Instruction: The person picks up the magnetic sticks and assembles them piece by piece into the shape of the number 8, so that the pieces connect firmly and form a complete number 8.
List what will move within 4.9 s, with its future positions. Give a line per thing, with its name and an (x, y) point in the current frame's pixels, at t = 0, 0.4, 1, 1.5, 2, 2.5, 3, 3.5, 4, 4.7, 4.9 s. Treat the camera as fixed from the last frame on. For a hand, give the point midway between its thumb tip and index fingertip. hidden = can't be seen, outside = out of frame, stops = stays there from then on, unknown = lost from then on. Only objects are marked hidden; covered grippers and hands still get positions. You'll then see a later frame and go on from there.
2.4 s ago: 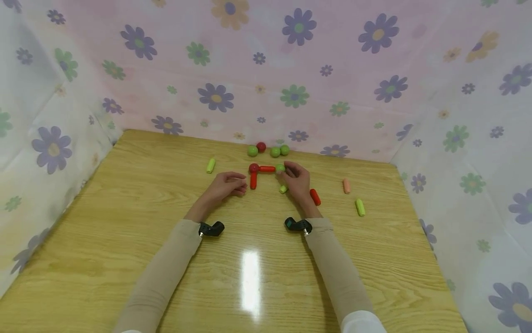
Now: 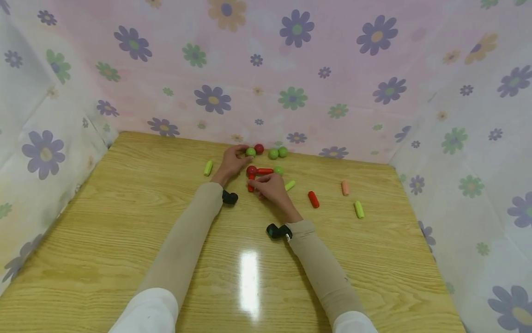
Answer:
green magnetic ball: (250, 152) (249, 152) (246, 155) (246, 164) (245, 173) (247, 181) (248, 187) stops
left hand: (255, 153) (254, 152) (250, 155) (249, 165) (250, 173) (251, 182) (252, 188) stops

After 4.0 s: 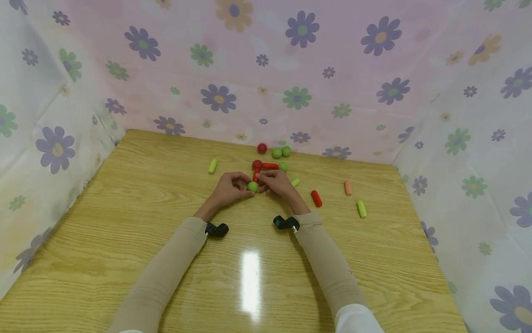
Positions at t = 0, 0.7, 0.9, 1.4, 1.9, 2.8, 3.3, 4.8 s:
lime green magnetic stick: (295, 183) (295, 183) (295, 183) (295, 183) (295, 183) (285, 187) (282, 186) (267, 184)
right hand: (261, 176) (262, 176) (262, 176) (275, 174) (291, 172) (294, 187) (289, 186) (276, 185)

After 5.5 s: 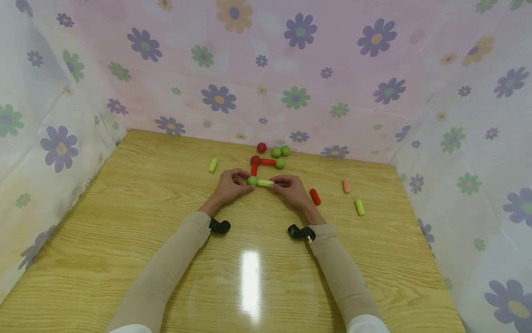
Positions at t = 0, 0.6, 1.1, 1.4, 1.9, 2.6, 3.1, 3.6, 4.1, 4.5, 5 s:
green magnetic ball: (285, 151) (285, 151) (285, 151) (285, 151) (285, 151) (285, 151) (289, 154) (290, 160) (288, 167) (285, 171) (282, 176)
right hand: (275, 183) (276, 182) (280, 178) (286, 174) (293, 153) (290, 150) (295, 151) (296, 158) (294, 165) (291, 171) (287, 174)

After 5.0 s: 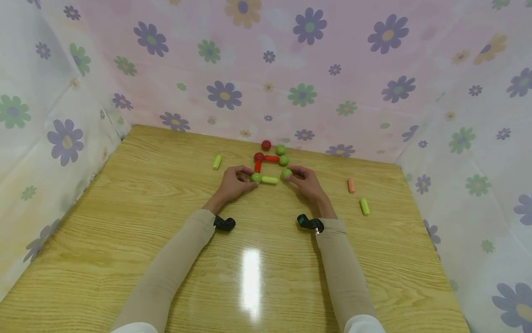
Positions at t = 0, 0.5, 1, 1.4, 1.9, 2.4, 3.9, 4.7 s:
right hand: (292, 172) (291, 177) (289, 179) (289, 180) (290, 178) (291, 176) (324, 172) (322, 192)

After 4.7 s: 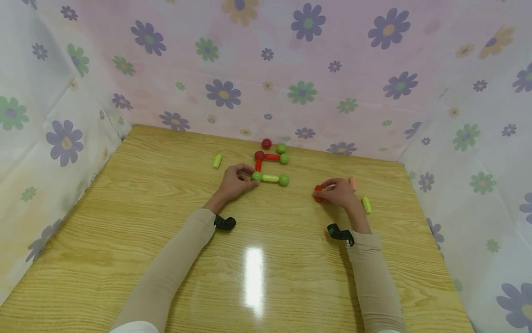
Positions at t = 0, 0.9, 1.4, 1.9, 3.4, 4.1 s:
red magnetic stick: (318, 193) (312, 192) (310, 190) (299, 178) (287, 168) (286, 169)
right hand: (323, 190) (319, 188) (316, 186) (304, 176) (295, 163) (292, 164)

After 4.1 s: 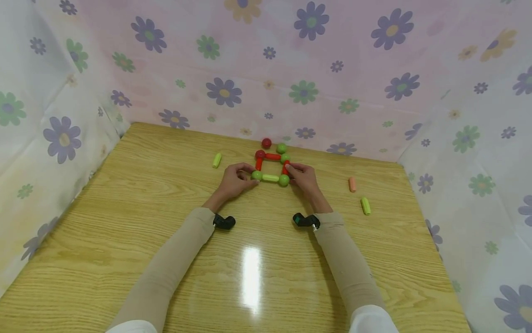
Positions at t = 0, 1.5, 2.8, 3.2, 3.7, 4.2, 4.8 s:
lime green magnetic stick: (217, 160) (217, 160) (217, 160) (217, 160) (217, 160) (225, 164) (246, 177)
left hand: (262, 177) (263, 176) (237, 164) (221, 156) (222, 160) (228, 166) (250, 181)

